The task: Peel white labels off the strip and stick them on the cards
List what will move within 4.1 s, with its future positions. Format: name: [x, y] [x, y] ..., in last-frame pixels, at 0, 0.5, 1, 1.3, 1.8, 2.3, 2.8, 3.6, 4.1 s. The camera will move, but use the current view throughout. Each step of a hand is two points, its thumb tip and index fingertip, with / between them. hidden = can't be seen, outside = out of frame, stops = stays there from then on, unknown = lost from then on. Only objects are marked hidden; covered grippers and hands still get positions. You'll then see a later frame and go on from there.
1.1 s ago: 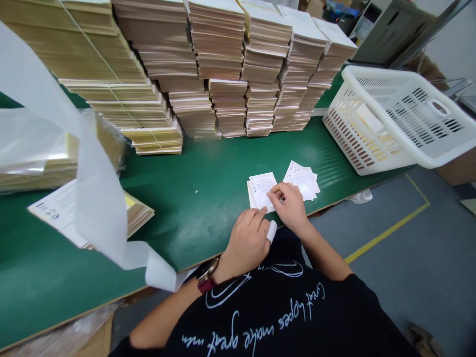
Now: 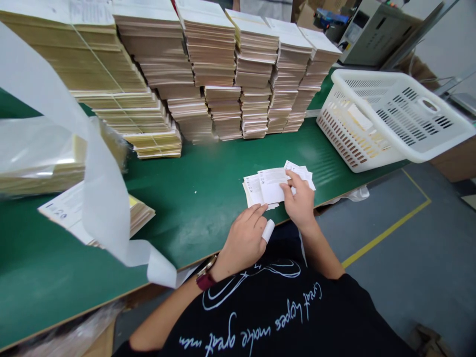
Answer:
long white label strip on a roll: [106, 196] [108, 190] [112, 205] [120, 209] [114, 204] [107, 194] [105, 197] [107, 199] [107, 200]
small white label: [274, 192] [297, 192] [297, 192] [297, 192] [297, 192] [297, 192] hidden hidden hidden
white printed card: [273, 184] [296, 183] [296, 183] [296, 183] [296, 183] [296, 183] [296, 183] hidden hidden
small white label: hidden hidden hidden [262, 238] [262, 230] [265, 198] [265, 200] [292, 186] [309, 184]
white printed card: [254, 190] [254, 190] [254, 190] [254, 190] [254, 190] [254, 190] [254, 190] [292, 178] [311, 179]
left hand: [260, 230]/[268, 226] [252, 221]/[262, 223] [253, 234]/[260, 235] [257, 238]/[256, 241] [254, 231]/[259, 232] [255, 229]/[264, 226] [256, 230]/[264, 223] [258, 229]/[266, 222] [253, 219]/[255, 229]
right hand: [284, 183]/[282, 171] [260, 239]/[254, 225] [264, 227]/[262, 228] [267, 229]/[259, 231] [274, 226]/[269, 230] [268, 189]/[267, 189] [270, 186]/[280, 171] [297, 177]/[298, 175] [296, 192]/[294, 186]

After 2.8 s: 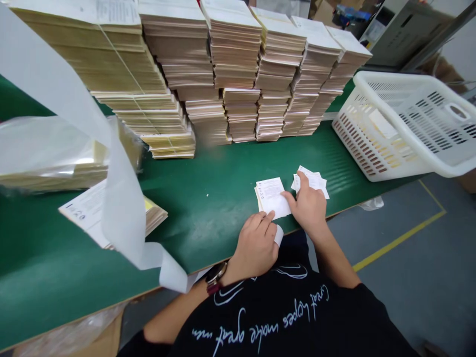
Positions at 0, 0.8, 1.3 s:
small white label: [277, 206] [305, 193] [328, 194]
white printed card: [273, 197] [306, 185] [326, 186]
left hand: [268, 238]/[277, 231] [270, 237]/[279, 230] [267, 229]/[269, 239]
right hand: [283, 192]/[293, 177] [312, 185]/[312, 182] [313, 202]/[310, 195]

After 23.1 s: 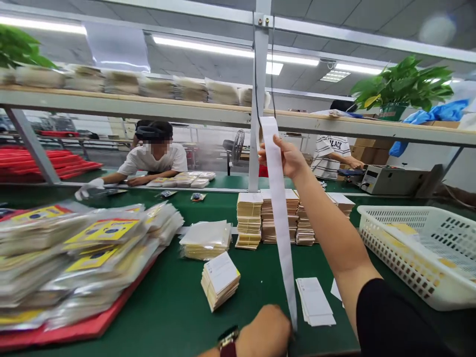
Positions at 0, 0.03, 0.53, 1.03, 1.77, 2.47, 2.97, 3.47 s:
long white label strip on a roll: [280, 218] [281, 217] [290, 223] [288, 214] [288, 219] [292, 215] [284, 220] [282, 222]
right hand: [270, 133]/[262, 147] [269, 133]/[263, 146] [286, 188]/[278, 198] [331, 343]/[336, 339] [269, 140]/[268, 149] [289, 194]/[282, 202] [271, 146]/[275, 163] [271, 152]/[275, 167]

